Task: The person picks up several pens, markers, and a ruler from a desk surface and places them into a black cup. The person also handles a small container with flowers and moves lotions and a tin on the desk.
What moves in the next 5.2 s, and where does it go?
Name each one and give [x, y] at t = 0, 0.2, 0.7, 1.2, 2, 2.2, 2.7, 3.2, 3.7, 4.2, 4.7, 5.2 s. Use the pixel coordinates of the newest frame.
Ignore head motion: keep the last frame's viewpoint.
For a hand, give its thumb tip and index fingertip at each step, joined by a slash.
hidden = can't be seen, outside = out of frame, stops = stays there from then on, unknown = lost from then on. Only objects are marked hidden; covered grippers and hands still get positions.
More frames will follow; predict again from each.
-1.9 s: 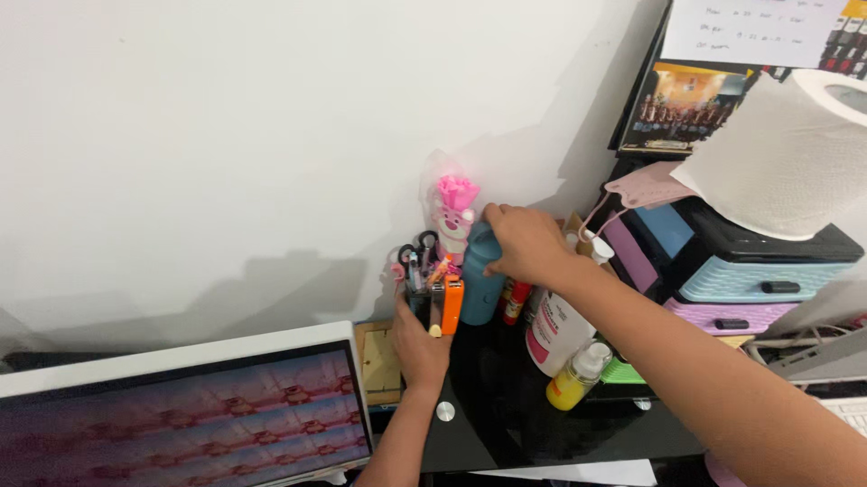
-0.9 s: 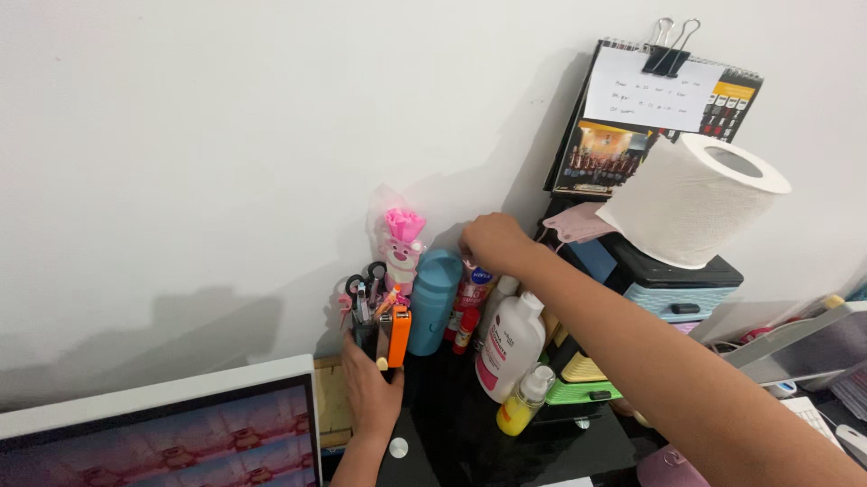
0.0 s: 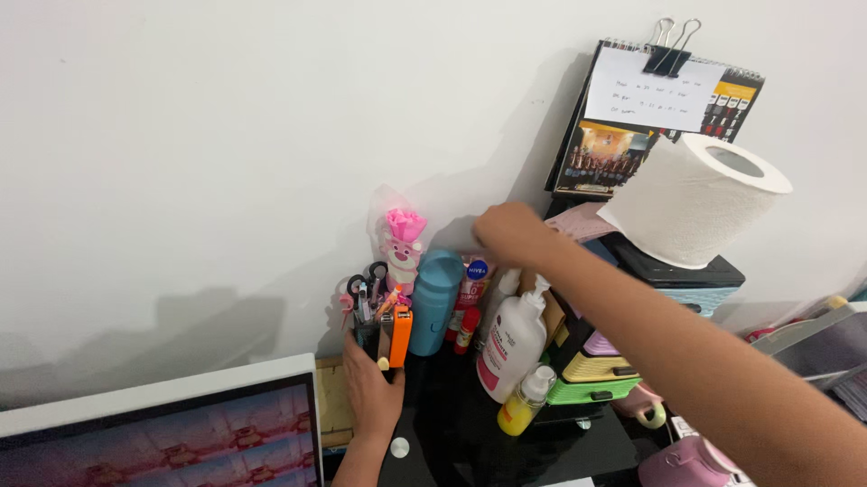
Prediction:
small yellow spray bottle: [524, 402] [524, 402] [524, 402] [524, 402] [524, 402] [524, 402] [524, 409] [504, 394] [454, 350] [455, 352] [458, 347] [457, 323]
left hand: [401, 370]/[347, 331] [401, 372]/[347, 331] [401, 369]/[347, 330] [398, 369]/[345, 330] [398, 370]/[342, 336] [404, 377]/[342, 345] [521, 441]/[495, 390] [502, 409]/[482, 380] [455, 372]/[433, 353] [459, 365]/[436, 353] [468, 365]/[437, 359] [449, 421]/[437, 403]
right hand: [482, 261]/[493, 249] [521, 275]/[518, 255] [496, 271]/[497, 247] [488, 257]/[486, 251] [509, 331]/[506, 289] [529, 336]/[522, 297] [531, 299]/[526, 298] [537, 338]/[502, 304] [532, 395]/[515, 371] [475, 326]/[473, 316] [547, 442]/[545, 419] outside

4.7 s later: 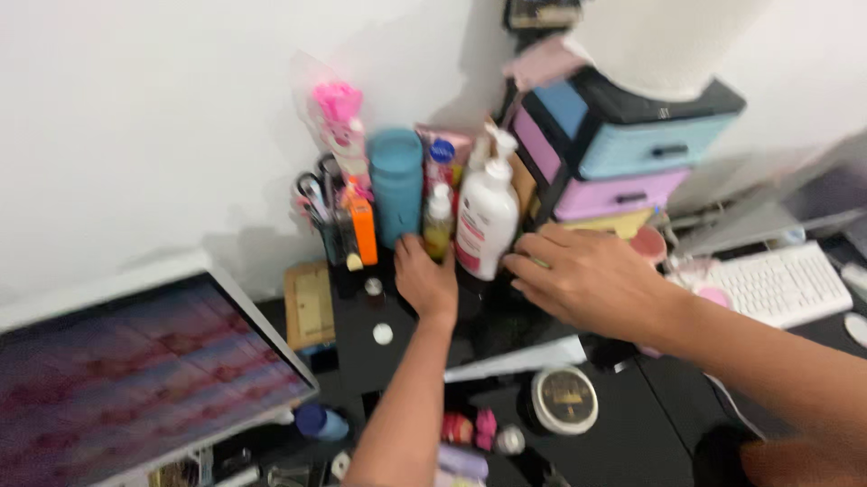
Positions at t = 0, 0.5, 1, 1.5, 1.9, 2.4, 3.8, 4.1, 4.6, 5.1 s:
small yellow spray bottle: [438, 223] [432, 197] stops
round white jar with black lid: [565, 399] [556, 384] [545, 378] [406, 254] [407, 260] [406, 267] stops
red bear figurine: [457, 429] [457, 429] [457, 429] [457, 429] [457, 429] [457, 429] [461, 407] [464, 397] [383, 242] [388, 235]
pink bear figurine: [486, 429] [486, 429] [486, 429] [486, 429] [486, 429] [486, 429] [488, 390] [467, 300] [418, 226] [424, 233]
left hand: [452, 242]/[419, 240] [436, 293]/[420, 277] [406, 300]/[396, 288] [387, 282]/[376, 259] [406, 298]/[376, 266] [397, 297]/[363, 264] [456, 414]/[457, 397] [468, 408]/[454, 367] [402, 245]/[378, 234] [399, 248]/[382, 230]
right hand: [523, 287]/[519, 265] [549, 428]/[566, 363] [537, 410]/[536, 329] [389, 277]/[413, 232] [395, 290]/[409, 233] [514, 440]/[509, 415] [494, 393]/[487, 363] [482, 299]/[470, 286] [407, 239]/[426, 217] [417, 252]/[427, 221]

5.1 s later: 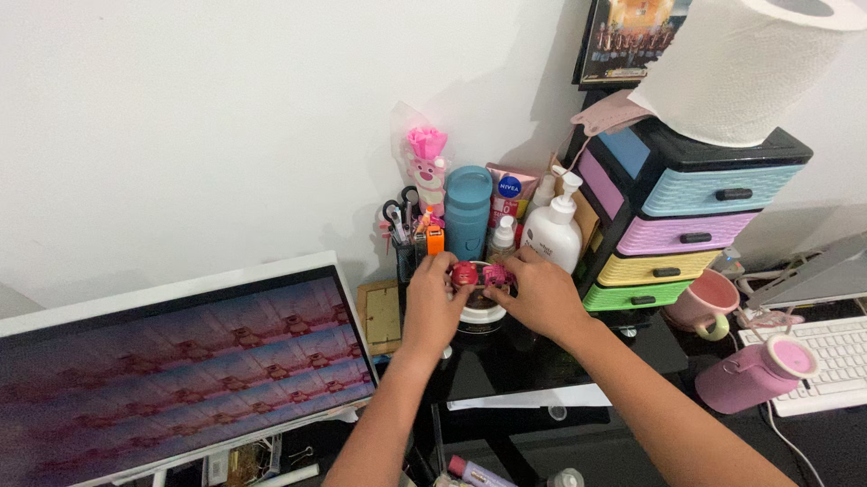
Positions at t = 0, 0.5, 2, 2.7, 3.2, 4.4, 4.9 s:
tiny white dropper bottle: [566, 480] [566, 480] [569, 476] [523, 310] stops
lilac bottle with pink cap: [477, 473] [477, 473] [477, 473] [477, 473] [477, 473] [487, 462] [503, 420]
left hand: [472, 287]/[458, 269] [472, 279]/[457, 254] [441, 341]/[428, 324] [440, 342]/[428, 325] [439, 343]/[427, 325] [440, 351]/[435, 325] [440, 351]/[437, 329]
right hand: [488, 292]/[498, 265] [492, 285]/[503, 261] [574, 486]/[570, 457] [532, 303]/[528, 286] [531, 293]/[516, 277] [512, 485]/[510, 459] [542, 416]/[526, 383]

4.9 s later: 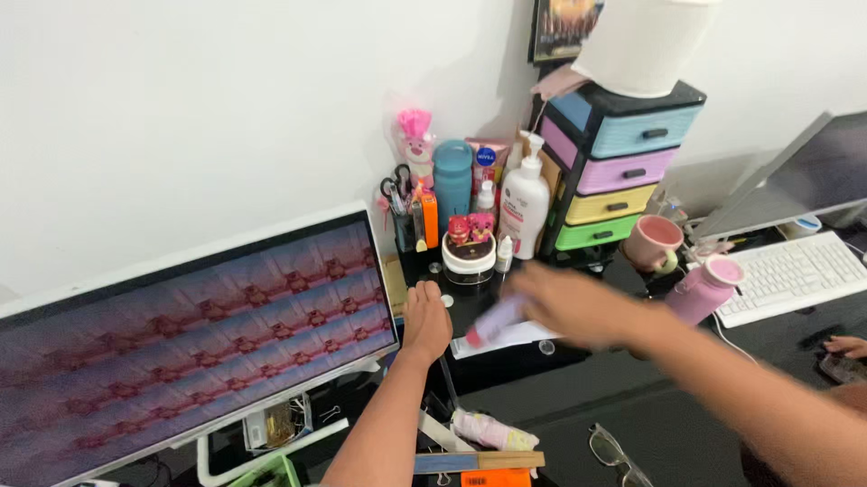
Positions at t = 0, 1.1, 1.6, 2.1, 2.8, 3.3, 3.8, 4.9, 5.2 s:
lilac bottle with pink cap: [497, 319] [542, 249] [530, 239] stops
pastel patterned cream tube: [494, 432] [494, 432] [494, 432] [494, 432] [494, 432] [480, 424] [492, 293] [457, 152] [452, 168]
left hand: [439, 303]/[434, 284] [469, 295]/[442, 268] [466, 296]/[438, 271] [465, 295]/[438, 272] [463, 299]/[438, 273] [453, 318]/[441, 285] [498, 316]/[487, 283] [489, 263]/[436, 244] [490, 265]/[444, 243]
right hand: [527, 316]/[512, 296] [547, 244]/[546, 221] [535, 234]/[538, 214] [523, 228]/[538, 212] [520, 237]/[542, 202] [497, 441]/[502, 412] [508, 320]/[498, 278] [478, 146]/[470, 126] [466, 161]/[461, 143]

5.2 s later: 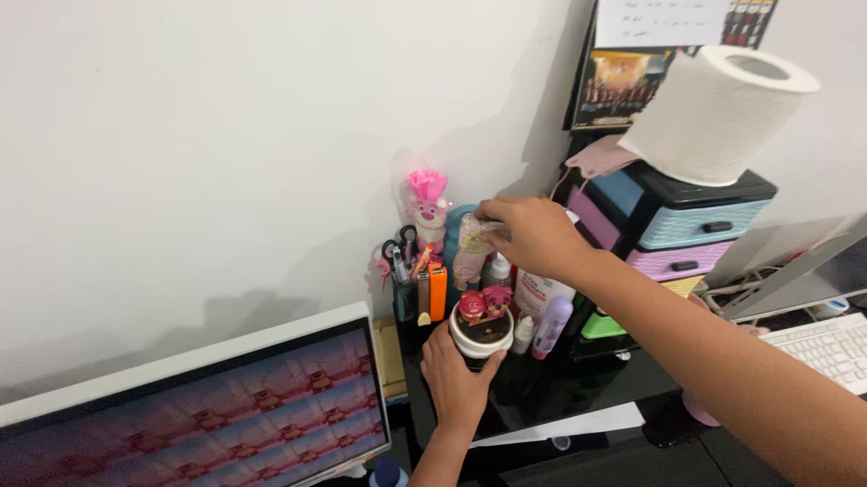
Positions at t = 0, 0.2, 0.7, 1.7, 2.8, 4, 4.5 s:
pastel patterned cream tube: [471, 250] [469, 258] [464, 274] [470, 281] stops
folded blue wooden hand fan: hidden hidden hidden outside [521, 389] [404, 140] [466, 157]
left hand: [503, 353]/[451, 320] [502, 357]/[452, 321] [502, 355]/[449, 319] outside/[465, 452] [501, 420]/[478, 395] [432, 147]/[450, 151] [476, 225]/[419, 191]
right hand: [487, 241]/[483, 217] [482, 247]/[477, 226] [475, 271]/[476, 252] outside [591, 393]/[563, 356] [499, 201]/[483, 193] [459, 140]/[462, 133]

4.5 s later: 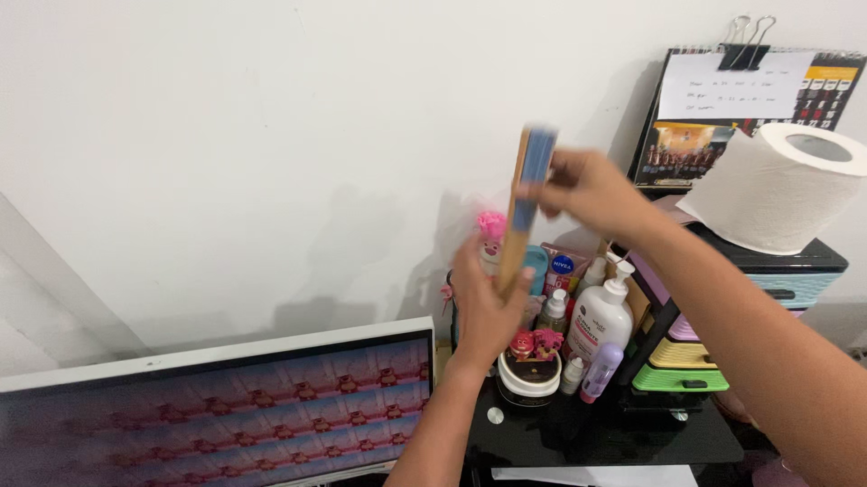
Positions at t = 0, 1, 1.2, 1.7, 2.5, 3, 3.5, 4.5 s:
folded blue wooden hand fan: [523, 210] [454, 225] [455, 226] [453, 220] [455, 234] [455, 235] [455, 237] [462, 262]
left hand: [527, 269]/[480, 234] [458, 303]/[449, 288] [459, 302]/[450, 287] [457, 297]/[449, 279] [462, 302]/[451, 282] [460, 304]/[446, 284] [465, 305]/[451, 285] [468, 309]/[451, 287]
right hand: [518, 194]/[523, 187] [450, 208]/[457, 200] [451, 211]/[460, 204] [454, 217]/[465, 213] [457, 231]/[471, 225] [458, 233]/[466, 225] [439, 216]/[454, 202] [453, 238]/[460, 220]

